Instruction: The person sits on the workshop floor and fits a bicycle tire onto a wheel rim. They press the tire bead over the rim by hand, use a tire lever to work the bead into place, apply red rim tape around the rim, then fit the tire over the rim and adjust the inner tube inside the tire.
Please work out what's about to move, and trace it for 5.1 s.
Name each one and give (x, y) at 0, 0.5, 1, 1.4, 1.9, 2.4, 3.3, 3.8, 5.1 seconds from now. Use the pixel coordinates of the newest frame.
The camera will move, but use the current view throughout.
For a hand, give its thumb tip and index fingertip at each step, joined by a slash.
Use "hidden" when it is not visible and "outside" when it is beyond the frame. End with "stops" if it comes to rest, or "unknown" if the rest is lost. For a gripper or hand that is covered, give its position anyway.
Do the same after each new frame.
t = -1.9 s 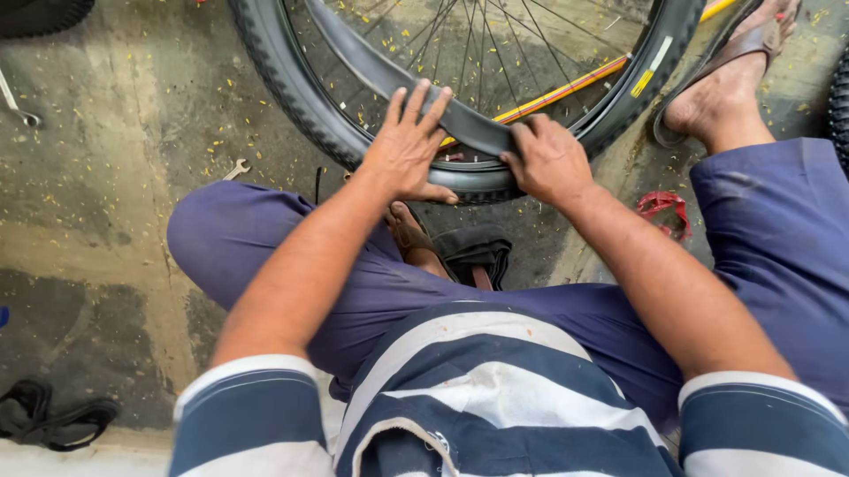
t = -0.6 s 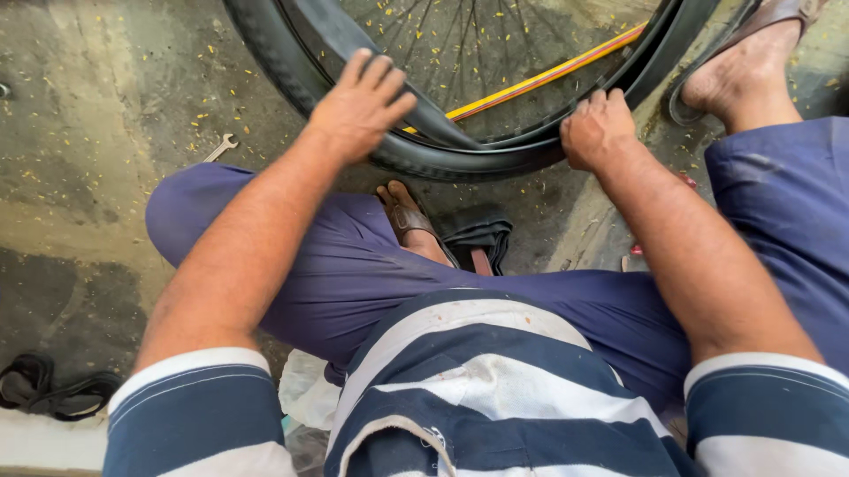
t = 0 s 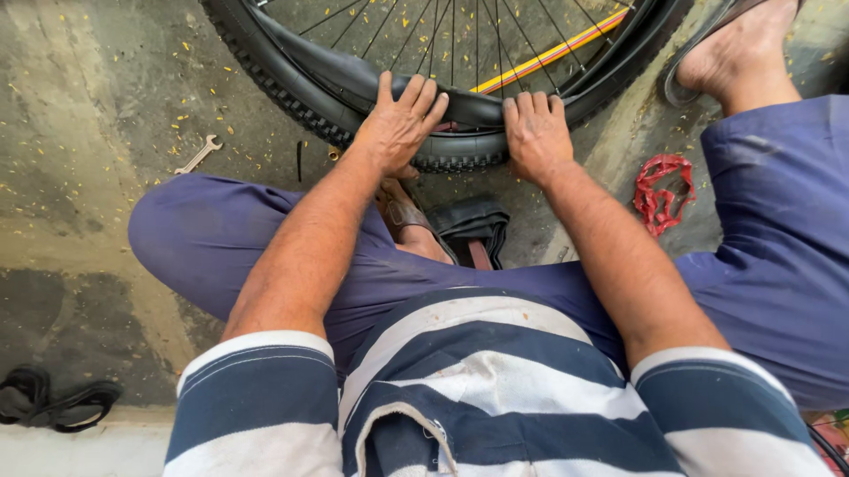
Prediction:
spoked bicycle wheel with black knobby tire: (451, 46) (464, 62) (464, 67) (468, 42) (469, 42) (481, 39) outside outside outside
black rubber inner tube: (444, 103) (457, 152) (442, 134) (418, 126) (311, 84) (329, 107) hidden hidden hidden
left hand: (408, 179)/(442, 95) (410, 174)/(431, 150) (393, 166)/(396, 146) (390, 150)/(391, 137) (364, 172)/(389, 131) (422, 167)/(426, 157) (383, 156)/(384, 154) (336, 149)/(335, 147) (317, 140)/(314, 137)
right hand: (514, 142)/(511, 106) (506, 176)/(501, 144) (467, 164)/(477, 128) (455, 145)/(449, 133) (438, 207)/(431, 138) (475, 203)/(468, 166) (446, 201)/(436, 165) (422, 205)/(414, 168) (557, 165)/(547, 141)

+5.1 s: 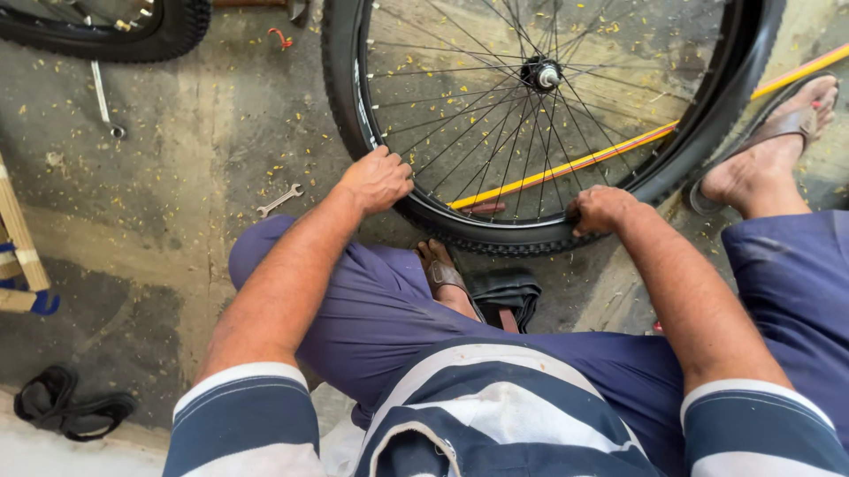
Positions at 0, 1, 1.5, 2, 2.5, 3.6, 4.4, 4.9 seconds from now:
spoked bicycle wheel with black knobby tire: (544, 80) (582, 82) (732, 100) (774, 287) (771, 208) (620, 91) (623, 53) (634, 39)
left hand: (397, 189)/(395, 187) (399, 110)/(360, 80) (451, 342)/(286, 217) (520, 371)/(494, 290) (543, 324)/(473, 173) (522, 51)/outside outside outside
right hand: (578, 236)/(571, 217) (634, 53)/(617, 39) (715, 66)/(695, 43) outside/(848, 126) (761, 75)/(665, 76) outside unknown

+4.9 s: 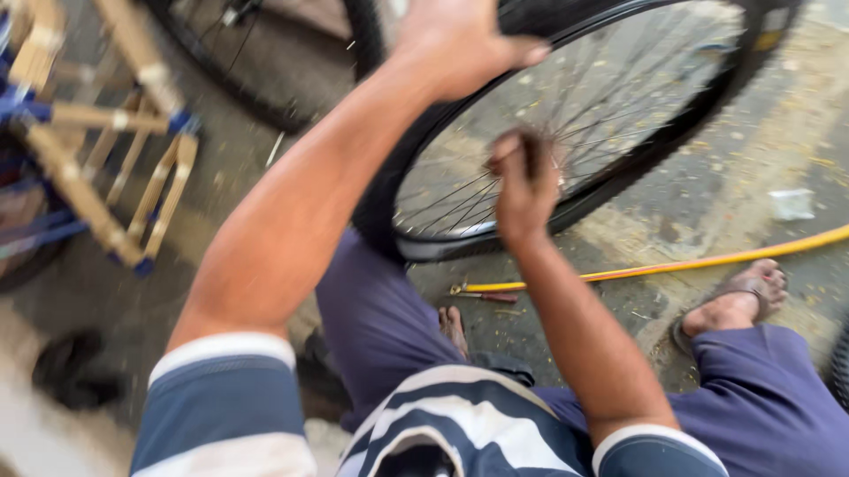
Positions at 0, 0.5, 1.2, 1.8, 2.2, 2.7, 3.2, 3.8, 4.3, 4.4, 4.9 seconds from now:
spoked bicycle wheel with black knobby tire: (557, 126) (561, 151) (589, 170) (610, 145) (611, 142) (627, 166) (680, 201) (652, 196) (631, 177) (630, 171) (616, 154)
left hand: (544, 54)/(497, 4) (579, 61)/(527, 29) (490, 189)/(463, 128) (576, 67)/(544, 19) (578, 78)/(553, 24) (621, 117)/(627, 14) (701, 133)/(739, 2) (494, 183)/(517, 80) (494, 169)/(497, 54) (491, 165)/(493, 51) (496, 141)/(499, 16)
right hand: (502, 134)/(510, 132) (395, 192)/(410, 162) (486, 197)/(528, 148) (475, 208)/(463, 189) (454, 184)/(444, 171) (475, 182)/(464, 170) (516, 188)/(498, 169) (578, 159)/(579, 133) (495, 249)/(446, 183) (483, 237)/(437, 181) (454, 193)/(448, 183)

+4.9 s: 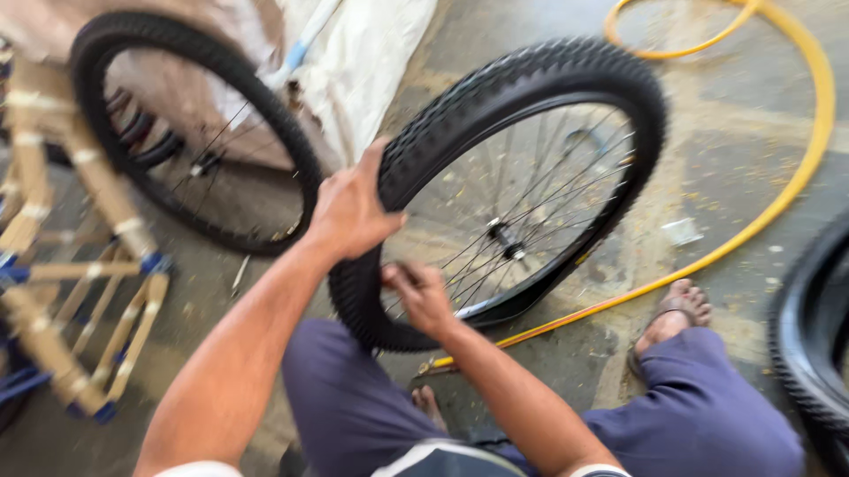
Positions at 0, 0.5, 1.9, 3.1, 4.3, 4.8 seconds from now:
spoked bicycle wheel with black knobby tire: (501, 212) (524, 218) (504, 218) (533, 222) (528, 215) (505, 216)
left hand: (402, 217)/(380, 134) (423, 227)/(421, 133) (406, 225)/(370, 171) (475, 209)/(454, 137) unknown
right hand: (390, 270)/(386, 264) (368, 277)/(374, 268) (404, 312)/(378, 282) (409, 250)/(408, 235) (438, 229)/(440, 217) (412, 261)/(419, 237)

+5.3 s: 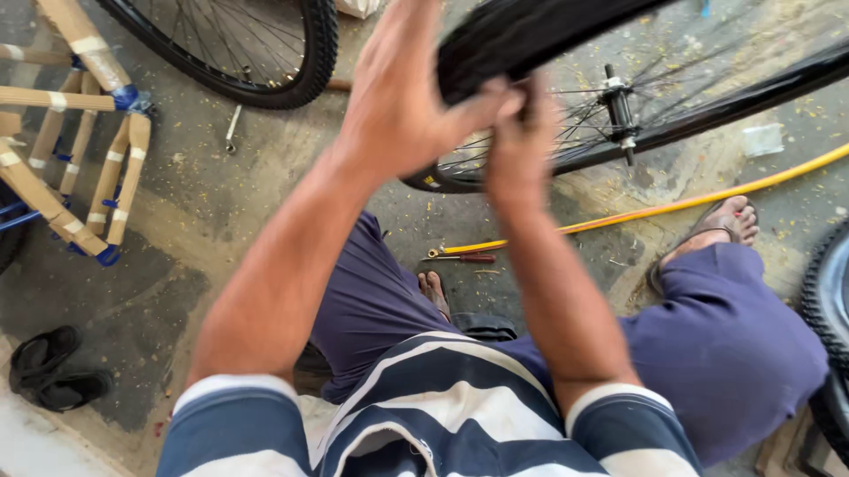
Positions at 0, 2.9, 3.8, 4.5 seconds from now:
spoked bicycle wheel with black knobby tire: (617, 93) (508, 70) (518, 119) (488, 135)
red-handled metal tire lever: (464, 257) (485, 256) (583, 207) (475, 231)
left hand: (513, 112)/outside (410, 7)/outside (412, 163)/(403, 158) (399, 122)/(378, 124)
right hand: (499, 86)/(512, 61) (496, 267)/(496, 257) (579, 232)/(592, 221) (492, 265)/(501, 259)

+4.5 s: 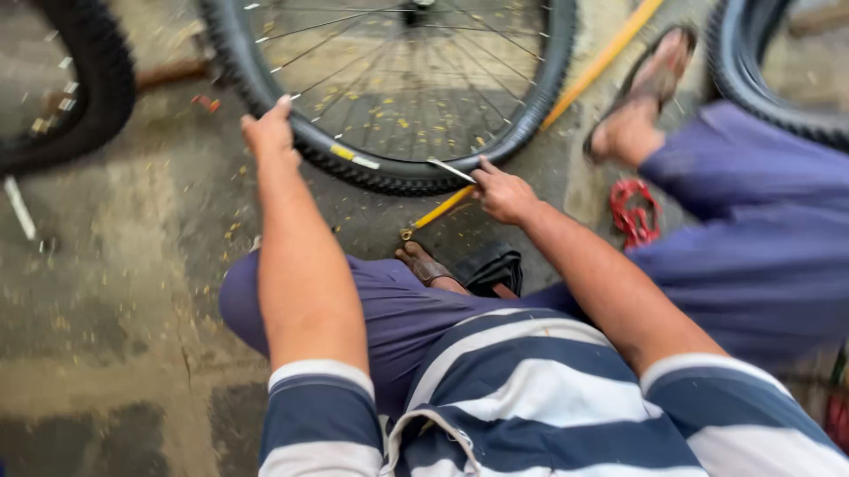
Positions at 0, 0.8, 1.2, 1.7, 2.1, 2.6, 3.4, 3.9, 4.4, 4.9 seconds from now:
spoked bicycle wheel with black knobby tire: (405, 53) (449, 33) (439, 46) (440, 53) (443, 71) (441, 73) (448, 87) (444, 93) (451, 95) (418, 99)
red-handled metal tire lever: (458, 172) (394, 134) (377, 174) (379, 196) (413, 143) (419, 168) (446, 194) (465, 155) (460, 212) (458, 222)
left hand: (288, 87)/(255, 101) (339, 123)/(294, 118) (336, 116)/(304, 104) (331, 111)/(273, 112) (378, 172)/(341, 102) (379, 183)/(339, 107) (400, 184)/(378, 120) (407, 190)/(375, 128) (408, 186)/(376, 126) (483, 167)/(466, 150)
right hand: (476, 195)/(479, 183) (408, 124)/(404, 132) (378, 186)/(386, 195) (386, 220)/(392, 211) (433, 144)/(425, 139) (428, 169)/(430, 175) (482, 200)/(467, 185) (472, 145)/(477, 152) (452, 235)/(459, 227) (432, 228)/(428, 215)

